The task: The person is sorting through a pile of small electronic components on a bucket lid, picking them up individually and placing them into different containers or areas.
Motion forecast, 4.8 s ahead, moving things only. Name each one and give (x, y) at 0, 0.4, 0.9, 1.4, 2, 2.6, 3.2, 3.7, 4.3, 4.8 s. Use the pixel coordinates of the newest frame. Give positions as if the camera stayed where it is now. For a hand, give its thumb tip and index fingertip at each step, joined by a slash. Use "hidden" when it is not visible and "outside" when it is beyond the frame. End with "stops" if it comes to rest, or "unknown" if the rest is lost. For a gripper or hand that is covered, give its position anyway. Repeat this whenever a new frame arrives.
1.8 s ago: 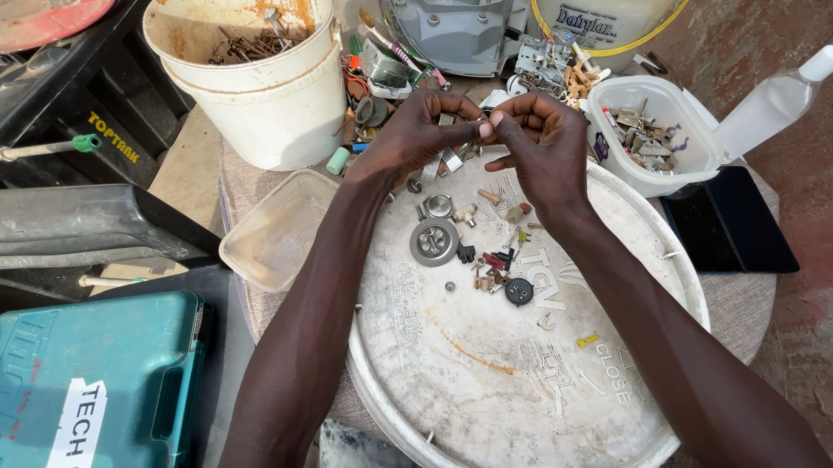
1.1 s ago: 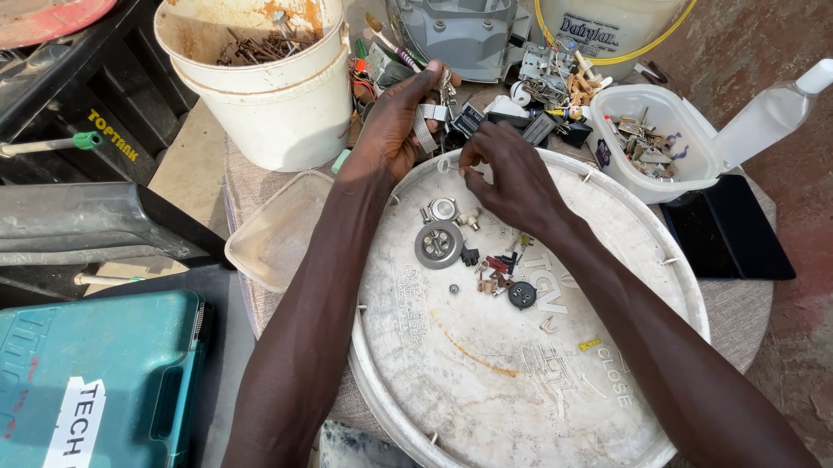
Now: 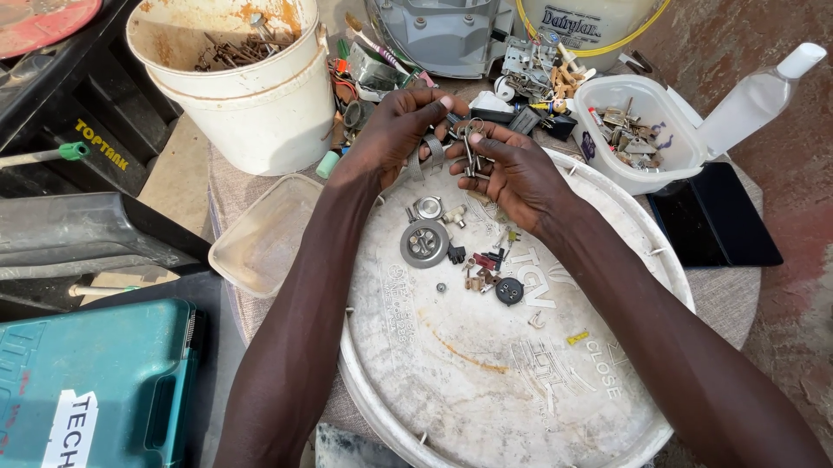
round metal sink strainer: (424, 243) (424, 243) (424, 243) (424, 243) (424, 243) (424, 243) (424, 243) (424, 243) (424, 243) (442, 247)
metal watch strap: (427, 153) (434, 147) (452, 135) (485, 156) (641, 118) hidden hidden hidden hidden hidden
bunch of metal rings and clips: (470, 147) (510, 143) (501, 190) (499, 199) (628, 135) hidden hidden hidden hidden hidden
left hand: (449, 101)/(463, 106) (443, 95)/(465, 113) (449, 145)/(473, 98) (474, 138)/(479, 94) (467, 100)/(467, 94) (476, 134)/(479, 121) (476, 165)/(488, 154) (475, 183)/(490, 171) (438, 276)/(456, 213) (437, 261)/(463, 227)
right hand: (470, 139)/(457, 132) (466, 130)/(492, 152) (459, 149)/(476, 173) (457, 154)/(461, 179) (624, 124)/(642, 98) (625, 115)/(624, 90) (540, 234)/(535, 221) (547, 220)/(545, 222) (498, 322)/(505, 230) (523, 303)/(509, 270)

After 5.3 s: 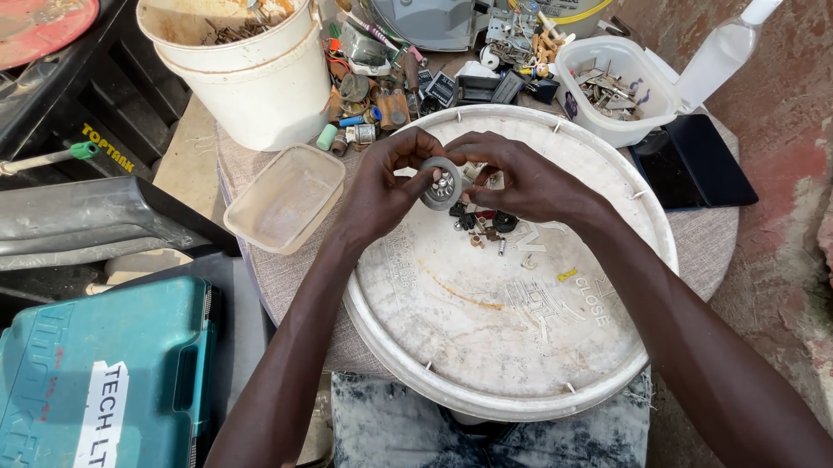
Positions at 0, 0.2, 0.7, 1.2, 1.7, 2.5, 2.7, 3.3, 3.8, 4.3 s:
round metal sink strainer: (440, 183) (442, 169) (485, 135) (395, 38) (413, 46) stops
silver watch case: (424, 169) (424, 169) (424, 169) (424, 169) (458, 181) (449, 162) stops
blue-edged smartphone: (665, 169) (665, 169) (665, 169) (665, 169) (665, 169) (665, 169) (665, 169) (666, 167) (659, 165) (687, 197)
small white plastic fitting: (460, 161) (460, 161) (460, 161) (460, 161) (460, 161) (478, 165) (482, 172) stops
left hand: (442, 167)/(449, 152) (449, 153)/(447, 139) (466, 148)/(471, 152) (443, 152)/(451, 152) (452, 190)/(461, 168) (449, 162)/(464, 152) (448, 161)/(461, 148) (448, 160)/(463, 156) stops
right hand: (462, 197)/(436, 168) (460, 185)/(458, 183) (495, 145)/(491, 152) (412, 36)/(409, 39) (496, 156)/(481, 144) (494, 174)/(477, 162) (486, 180)/(477, 162) (659, 204)/(688, 178) (672, 204)/(690, 186) (712, 233)/(724, 218)

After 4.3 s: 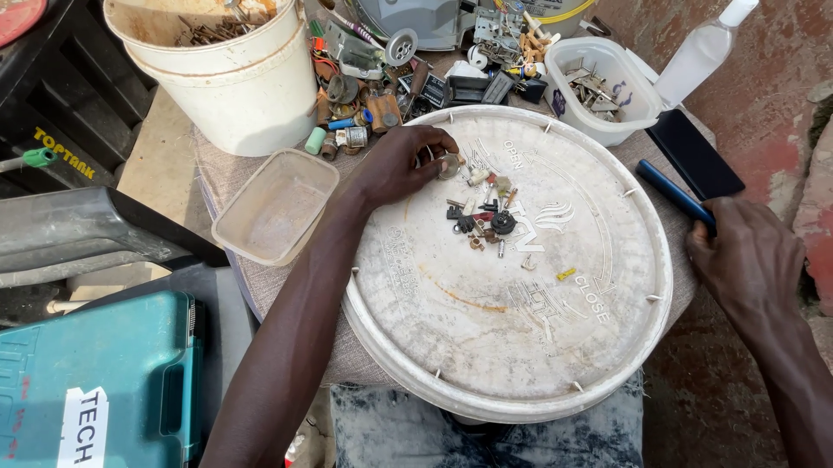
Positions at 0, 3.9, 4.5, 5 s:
silver watch case: (448, 164) (457, 156) (464, 152) (462, 149)
round black plastic disc: (502, 224) (502, 224) (519, 208) (523, 211)
left hand: (441, 161)/(457, 157) (453, 154)/(465, 140) (460, 147)/(472, 141) (459, 149)/(471, 138)
right hand: (701, 227)/(712, 211) (816, 284)/(805, 260) (541, 220)/(531, 203) (524, 172)/(516, 159)

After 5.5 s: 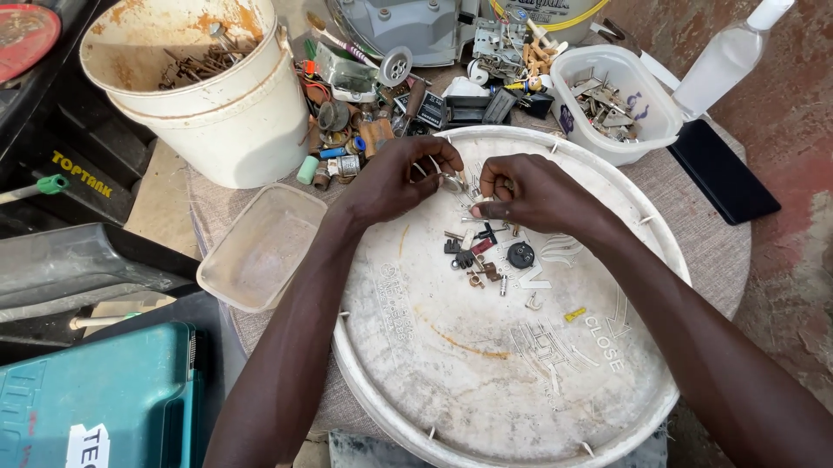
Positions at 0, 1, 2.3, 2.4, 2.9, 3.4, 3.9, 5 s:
silver watch case: (452, 179) (551, 96) hidden hidden hidden hidden hidden hidden
left hand: (440, 177)/(457, 166) (473, 178)/(485, 137) (460, 213)/(464, 207) (455, 208)/(461, 202) (446, 198)/(472, 188) (443, 203)/(444, 212) (451, 262)/(454, 257) (446, 244)/(442, 256)
right hand: (483, 210)/(488, 198) (560, 97)/(555, 99) (497, 217)/(493, 215) (505, 198)/(494, 191) (490, 259)/(487, 258) (487, 249)/(477, 247) (526, 288)/(514, 287) (479, 286)/(476, 287)

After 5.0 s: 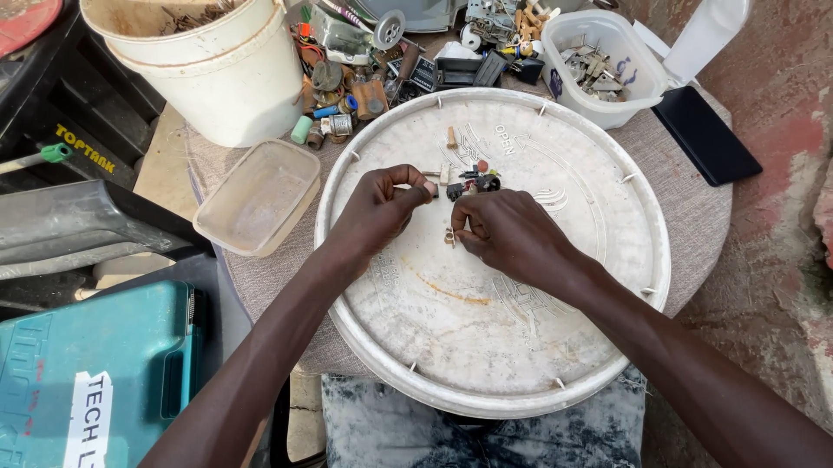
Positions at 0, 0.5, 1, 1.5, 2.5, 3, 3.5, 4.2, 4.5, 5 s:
round black plastic disc: (487, 183) (487, 183) (487, 183) (487, 183) (477, 210) (481, 184) (516, 150) hidden hidden hidden
small yellow connector: (559, 264) (559, 264) (559, 264) (559, 264) (603, 216) (541, 247) hidden hidden hidden hidden
left hand: (435, 190)/(431, 203) (414, 172)/(422, 166) (430, 170)/(435, 164) (472, 172)/(479, 168) (457, 213)/(467, 204) (459, 190)/(463, 180) (487, 155)/(492, 150) (568, 63)/(558, 72) (533, 37)/(550, 59) (550, 98)/(555, 114)
right hand: (466, 235)/(464, 236) (546, 151)/(530, 133) (506, 176)/(498, 170) (528, 141)/(527, 138) (602, 218)/(577, 226) (535, 257)/(530, 252) (637, 154)/(627, 146) outside (561, 52)/(549, 34) (566, 19)/(554, 16)

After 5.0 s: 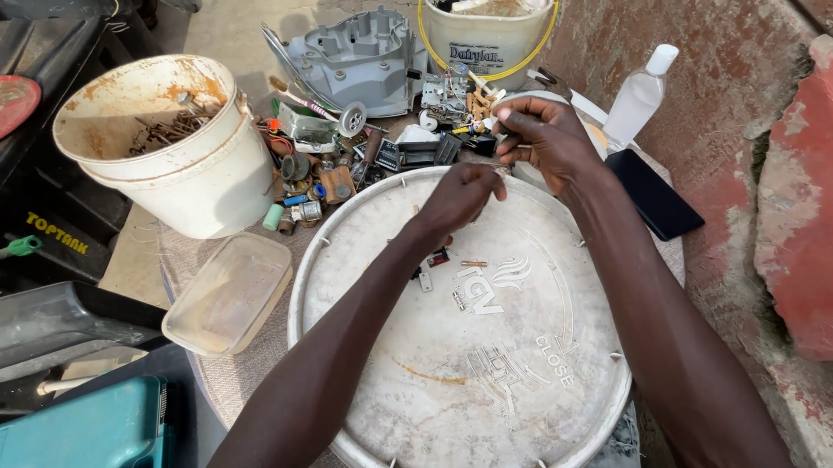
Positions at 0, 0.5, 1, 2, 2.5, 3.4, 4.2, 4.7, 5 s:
left hand: (495, 175)/(502, 189) (485, 197)/(489, 202) (404, 123)/(447, 119) (456, 126)/(457, 116) (399, 205)/(416, 195) (408, 211)/(402, 213) (402, 213)/(402, 217) (401, 216)/(407, 216) (403, 279)/(410, 261)
right hand: (498, 112)/(488, 107) (361, 127)/(355, 114) (469, 119)/(461, 111) (570, 133)/(567, 117) (460, 241)/(453, 236) (453, 107)/(456, 103) (481, 266)/(473, 255) (453, 296)/(450, 289) (450, 262)/(446, 259)

